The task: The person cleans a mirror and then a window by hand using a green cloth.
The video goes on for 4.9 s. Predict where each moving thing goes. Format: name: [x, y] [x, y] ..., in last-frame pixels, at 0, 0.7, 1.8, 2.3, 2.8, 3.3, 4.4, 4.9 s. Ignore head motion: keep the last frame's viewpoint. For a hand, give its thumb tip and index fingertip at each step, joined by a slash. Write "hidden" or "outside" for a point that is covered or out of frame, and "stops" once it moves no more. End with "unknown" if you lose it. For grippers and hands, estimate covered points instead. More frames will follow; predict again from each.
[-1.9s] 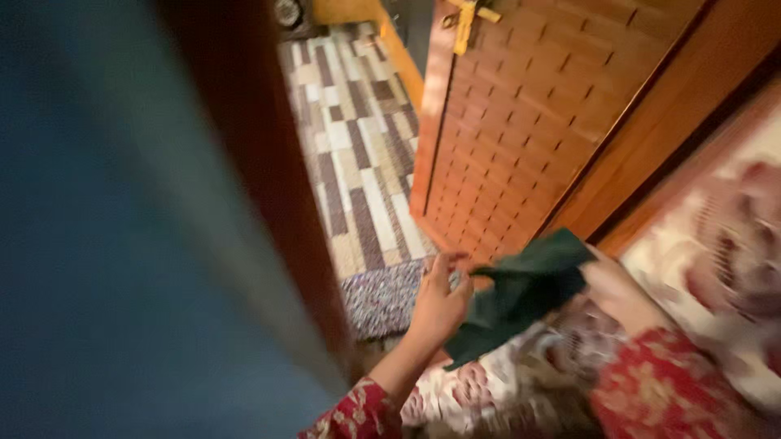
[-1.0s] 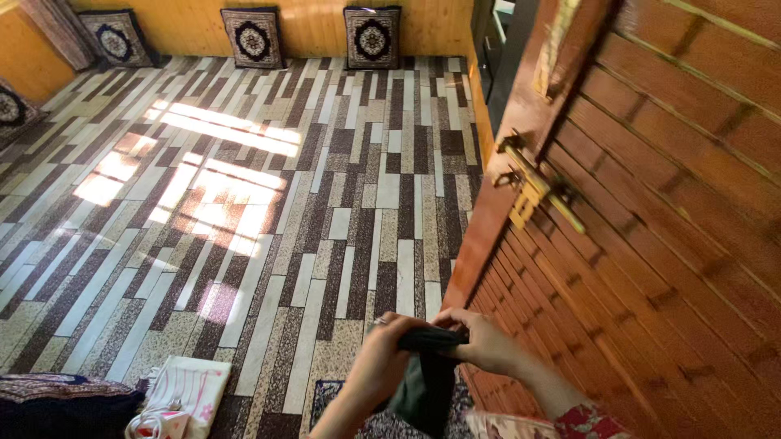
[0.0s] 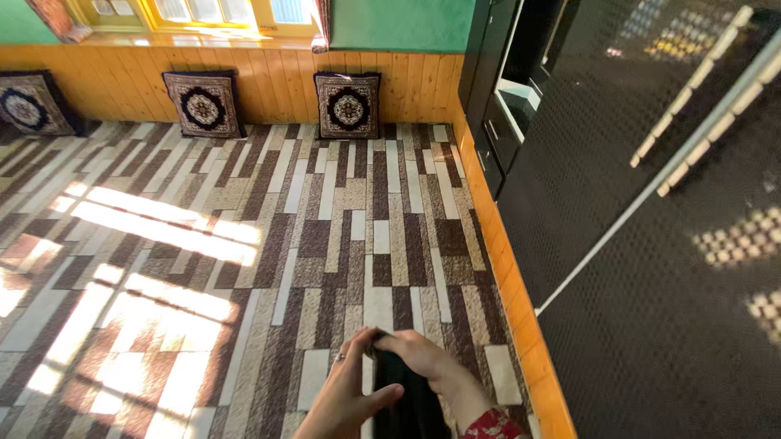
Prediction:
dark green cloth: [403, 396] [422, 136] [493, 187] [487, 151] [484, 170] [477, 140] [491, 191] [488, 210]
left hand: [399, 386]/[373, 329] [416, 144]/[416, 145] [458, 164]/[461, 166] [451, 174]/[453, 177] [454, 138]/[457, 140] [448, 142]/[451, 143] [465, 139]/[468, 141] [467, 148]/[470, 150]
right hand: [380, 344]/[373, 354] [423, 104]/[423, 111] [490, 189]/[500, 187] [479, 153]/[485, 151] [482, 172]/[490, 170] [477, 141]/[481, 137] [488, 193]/[495, 191] [479, 209]/[490, 211]

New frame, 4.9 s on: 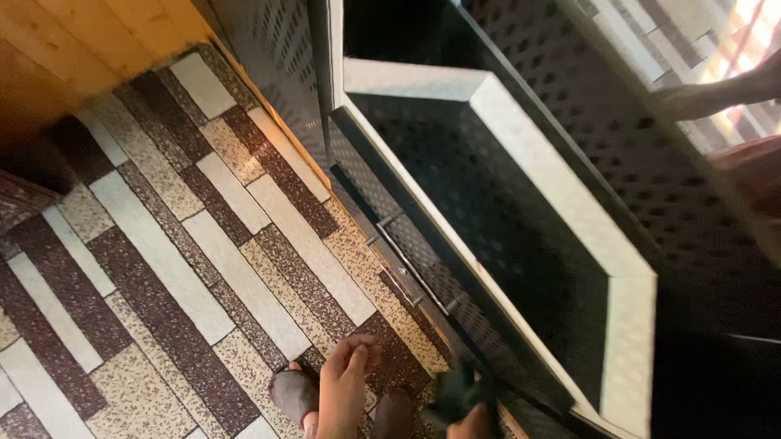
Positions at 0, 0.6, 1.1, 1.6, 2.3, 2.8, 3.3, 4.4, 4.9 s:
dark green cloth: [461, 393] [504, 376] [413, 236] [403, 221] [527, 433] [554, 333] [474, 215] [397, 163] [383, 162]
left hand: [359, 348]/[370, 343] [332, 373]/[345, 361] [305, 326]/[317, 320] [249, 303]/[265, 296] [312, 292]/[336, 287] [320, 263]/[342, 261] [324, 218]/[342, 218] [271, 230]/[291, 225] [246, 244]/[269, 236]
right hand: [447, 408]/[463, 384] [492, 413]/[511, 375] [408, 260]/[400, 234] [388, 239]/[380, 208] [530, 417]/[561, 393] [540, 300]/[566, 302] [454, 174]/[469, 163] [368, 164]/[387, 168] [351, 161]/[360, 156]

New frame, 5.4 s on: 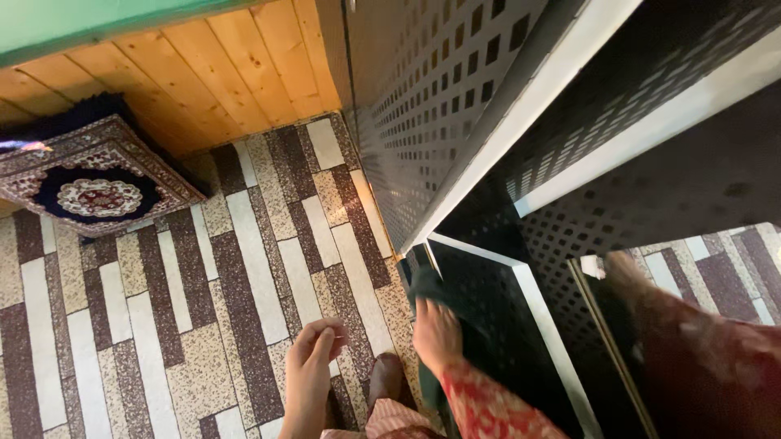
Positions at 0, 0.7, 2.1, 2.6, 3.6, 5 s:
dark green cloth: [439, 317] [439, 310] outside outside outside [427, 299]
left hand: [328, 329]/[341, 325] [348, 331]/[361, 328] [378, 407]/[393, 405] [367, 398]/[384, 396] [407, 376]/[421, 377] [378, 304]/[391, 299]
right hand: [421, 313]/[421, 287] [430, 282]/[442, 269] outside outside outside [432, 264]/[450, 242]

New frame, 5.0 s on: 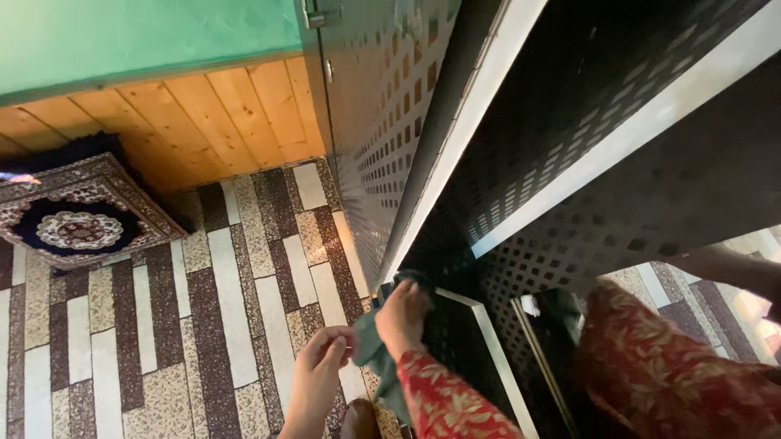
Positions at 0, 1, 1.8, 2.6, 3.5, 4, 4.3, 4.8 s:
dark green cloth: [390, 335] [393, 331] [388, 331] [424, 339] outside outside outside outside
left hand: [339, 338]/[352, 333] [313, 344]/[327, 338] [309, 344]/[322, 337] [313, 377]/[326, 368] outside outside outside outside
right hand: [395, 302]/[413, 281] [416, 295]/[426, 282] [408, 298]/[422, 285] [455, 328]/[473, 308] outside outside outside outside

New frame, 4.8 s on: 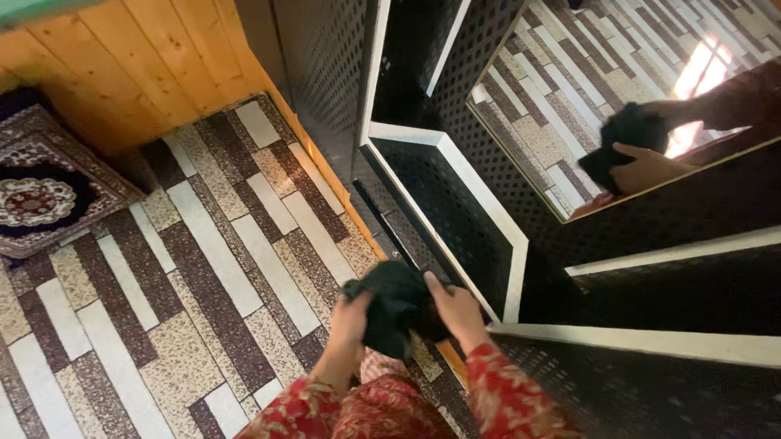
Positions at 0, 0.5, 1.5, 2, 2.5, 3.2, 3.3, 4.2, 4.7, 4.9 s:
dark green cloth: [393, 305] [400, 324] [375, 212] [439, 202] [335, 198] [377, 199] [382, 215] [438, 275] [428, 261] [396, 215]
left hand: [366, 290]/[370, 290] [380, 298]/[375, 295] [313, 250]/[324, 248] [334, 235]/[344, 235] [291, 231]/[301, 228] [301, 242]/[312, 238] [301, 253]/[311, 248] [336, 321]/[349, 316] [315, 295]/[326, 290] [312, 270]/[323, 267]
right hand: [429, 278]/[431, 299] [427, 314]/[420, 278] [407, 216]/[389, 205] [418, 217]/[455, 193] [353, 196]/[338, 178] [387, 219]/[381, 194] [395, 237]/[390, 210] [449, 312]/[445, 277] [433, 296]/[426, 254] [402, 245]/[392, 208]

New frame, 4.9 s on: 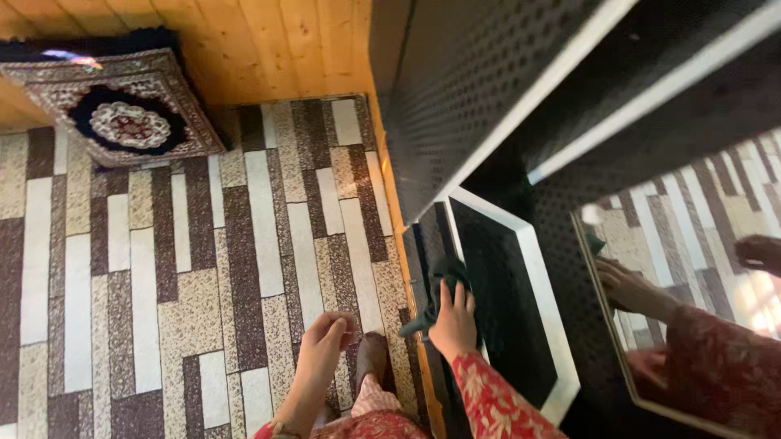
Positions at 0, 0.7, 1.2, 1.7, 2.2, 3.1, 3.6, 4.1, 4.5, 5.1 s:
dark green cloth: [444, 290] [443, 259] [479, 242] [504, 296] [453, 332] [370, 323] [363, 329] [327, 355] [330, 356] [321, 363]
left hand: [340, 322]/[352, 322] [340, 299]/[350, 300] [333, 302]/[346, 300] [345, 314]/[357, 313] [350, 334]/[362, 332] [372, 307]/[366, 300] [363, 309]/[355, 299] [325, 334]/[317, 323] [329, 337]/[321, 325] [320, 342]/[314, 329]
right hand: [438, 323]/[444, 281] [449, 261]/[438, 240] [477, 249]/[487, 219] [498, 310]/[519, 287] [449, 351]/[464, 314] [503, 289]/[506, 274] [500, 289]/[505, 282] [417, 358]/[448, 334] [410, 352]/[437, 327] [469, 311]/[473, 303]

